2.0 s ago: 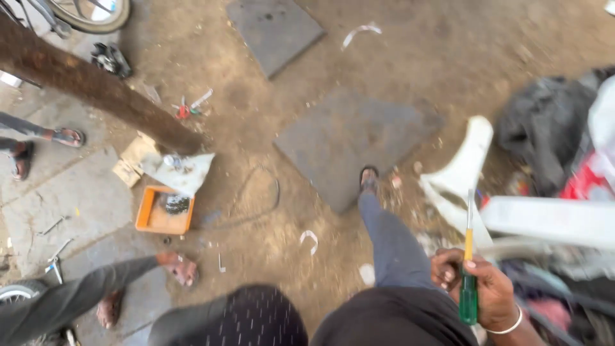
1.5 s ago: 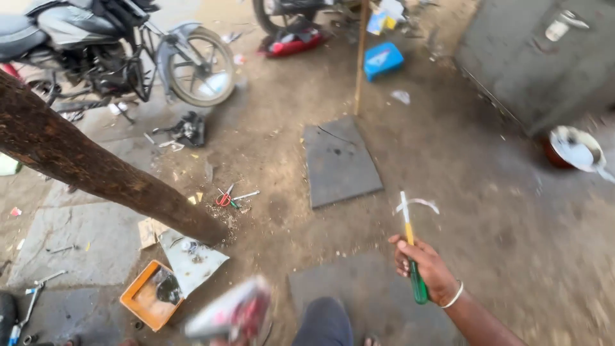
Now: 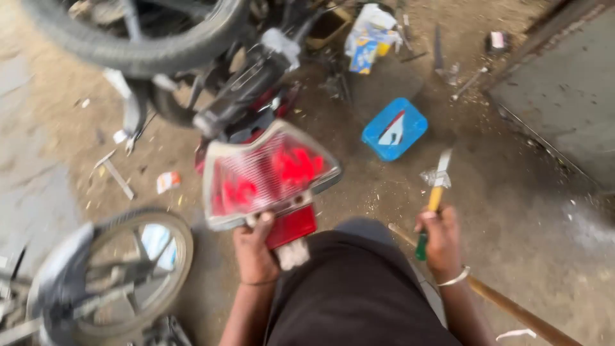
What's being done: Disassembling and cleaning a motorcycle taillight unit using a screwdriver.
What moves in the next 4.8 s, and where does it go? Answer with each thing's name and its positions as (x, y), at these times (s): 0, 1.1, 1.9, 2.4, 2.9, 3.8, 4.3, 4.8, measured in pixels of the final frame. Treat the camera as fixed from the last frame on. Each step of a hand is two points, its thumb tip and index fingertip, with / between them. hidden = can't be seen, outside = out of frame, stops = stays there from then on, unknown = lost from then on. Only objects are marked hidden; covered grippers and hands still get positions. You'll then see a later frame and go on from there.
green and yellow screwdriver: (432, 206) hidden (357, 104) (377, 94) (369, 88) (325, 61) (321, 97) (312, 113)
red and clear motorcycle taillight: (271, 181) (296, 71) (308, 107) (315, 110) (307, 125) stops
pale pink rag: (292, 254) hidden (326, 124) (337, 116) (331, 131) (342, 134) stops
left hand: (272, 217)/(267, 202) (311, 112)/(312, 115) (308, 121)/(304, 123) (315, 118)/(311, 121) (312, 136)/(316, 136) (332, 119)/(328, 125) (311, 118)/(313, 111) (297, 122)/(302, 119)

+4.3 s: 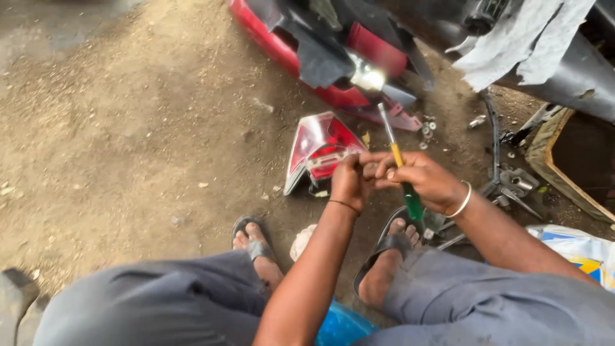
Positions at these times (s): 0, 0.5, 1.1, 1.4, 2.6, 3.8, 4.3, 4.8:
green and yellow screwdriver: (400, 162) (361, 152) (370, 157) (367, 157) (365, 192) (383, 174) stops
left hand: (353, 154)/(369, 155) (330, 118)/(343, 129) (359, 165)/(342, 159) (362, 162)/(346, 156) (354, 197)/(329, 192) (346, 144)/(348, 138) (348, 140)/(356, 138) (350, 138)/(359, 135)
right hand: (391, 176)/(378, 178) (373, 188)/(371, 189) (382, 172)/(382, 150) (388, 174)/(379, 152) (387, 201)/(376, 182) (389, 193)/(388, 174) (387, 188)/(387, 169) (392, 189)/(385, 176)

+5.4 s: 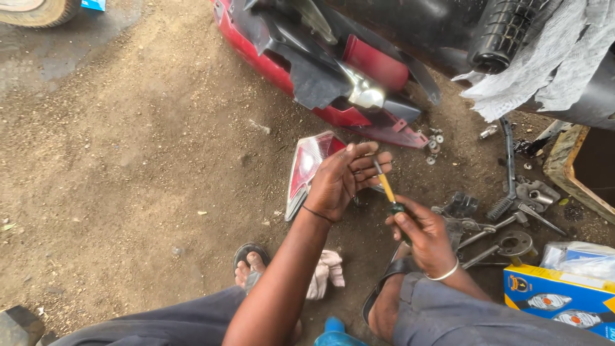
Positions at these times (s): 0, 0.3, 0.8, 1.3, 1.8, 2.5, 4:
green and yellow screwdriver: (390, 195) (401, 196) (410, 197) (389, 219) (354, 193) (343, 191) (331, 193)
left hand: (354, 147)/(373, 147) (329, 165)/(343, 173) (321, 193)/(323, 204) (322, 200)/(317, 186) (319, 199)/(314, 184) stops
right hand: (397, 218)/(393, 199) (411, 220)/(407, 197) (426, 222)/(419, 198) (412, 232)/(392, 208) (379, 204)/(362, 188) (364, 202)/(352, 188) (366, 208)/(359, 191)

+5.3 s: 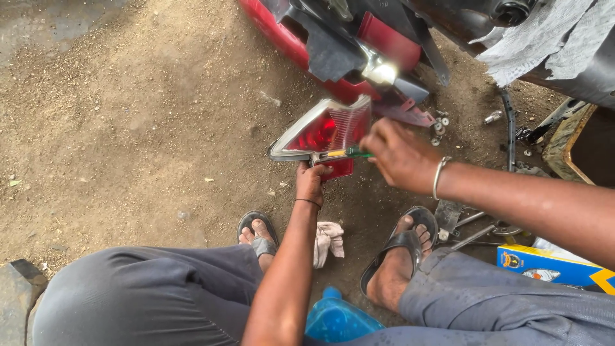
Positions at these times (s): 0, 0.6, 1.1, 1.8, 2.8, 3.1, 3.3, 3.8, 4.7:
green and yellow screwdriver: (342, 154) (340, 153) (341, 154) (339, 153) (345, 159) (353, 159) (352, 163) (351, 159) (378, 175)
red and clear motorcycle taillight: (326, 133) (323, 134) (321, 135) (319, 133) (321, 135) (328, 134) (328, 134) (332, 124) (328, 151)
left hand: (327, 170)/(317, 149) (327, 170)/(317, 152) (327, 169)/(317, 152) (328, 168)/(318, 154) (325, 169)/(318, 153) (330, 166)/(325, 149) (338, 166)/(330, 149) (337, 165)/(330, 148) (336, 175)/(331, 166)
right hand: (366, 160)/(364, 139) (365, 155)/(365, 141) (366, 156)/(372, 146) (366, 158)/(366, 140) (370, 168)/(369, 157) (388, 179)/(355, 164) (382, 181)/(360, 168) (375, 181)/(356, 165) (396, 190)/(382, 178)

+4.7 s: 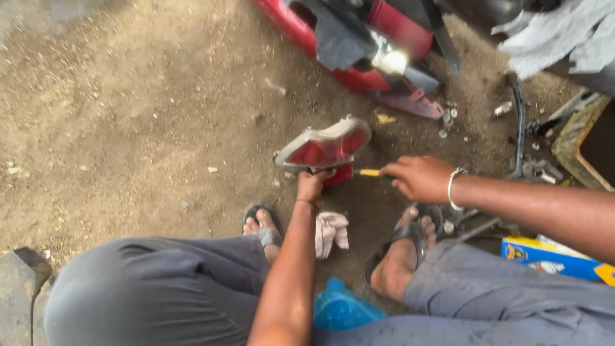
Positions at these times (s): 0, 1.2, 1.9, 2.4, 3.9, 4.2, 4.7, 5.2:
green and yellow screwdriver: (375, 173) (381, 189) (391, 199) (389, 203) (390, 188) (433, 176) (418, 113) (417, 110)
red and clear motorcycle taillight: (324, 149) (333, 166) (333, 166) (333, 166) (333, 166) (335, 154) (337, 123) (419, 136)
left hand: (332, 171)/(328, 162) (340, 179)/(344, 179) (336, 173)/(347, 170) (347, 176)/(358, 175) (359, 161)/(363, 161) (340, 171)/(326, 179) (343, 150)/(340, 150) (356, 150)/(344, 129)
right hand: (392, 188)/(379, 176) (409, 201)/(391, 189) (415, 216)/(400, 198) (404, 216)/(394, 200) (415, 216)/(394, 185) (474, 203)/(436, 178) (409, 156)/(413, 151) (389, 121)/(379, 114)

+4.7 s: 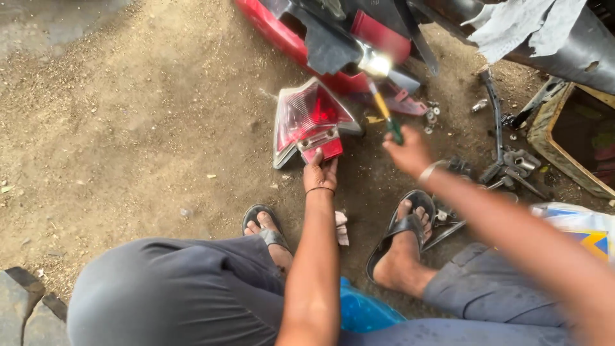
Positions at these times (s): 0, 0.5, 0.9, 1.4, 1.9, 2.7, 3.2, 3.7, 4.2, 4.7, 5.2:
green and yellow screwdriver: (385, 112) (384, 110) (383, 108) (392, 107) (385, 107) (390, 114) (342, 124) (392, 135) (396, 157) (392, 155) (364, 167)
red and clear motorcycle taillight: (311, 119) (378, 122) (303, 115) (309, 117) (309, 114) (302, 127) (305, 135) stops
left hand: (323, 151)/(321, 152) (332, 147)/(320, 128) (314, 148)/(299, 143) (318, 149)/(316, 149) (316, 125)/(321, 130) (322, 153)/(321, 151) (329, 146)/(338, 148) (344, 151)/(349, 145) (350, 135)/(355, 130) (346, 134)/(352, 128) (338, 152)/(340, 151)
right hand: (381, 151)/(384, 147) (363, 122)/(352, 117) (363, 124)/(362, 117) (372, 135)/(374, 127) (367, 134)/(367, 129) (369, 137)/(372, 133) (340, 146)/(344, 145) (412, 146)/(419, 136) (411, 176)/(413, 158) (406, 170)/(411, 163) (376, 180)/(380, 171)

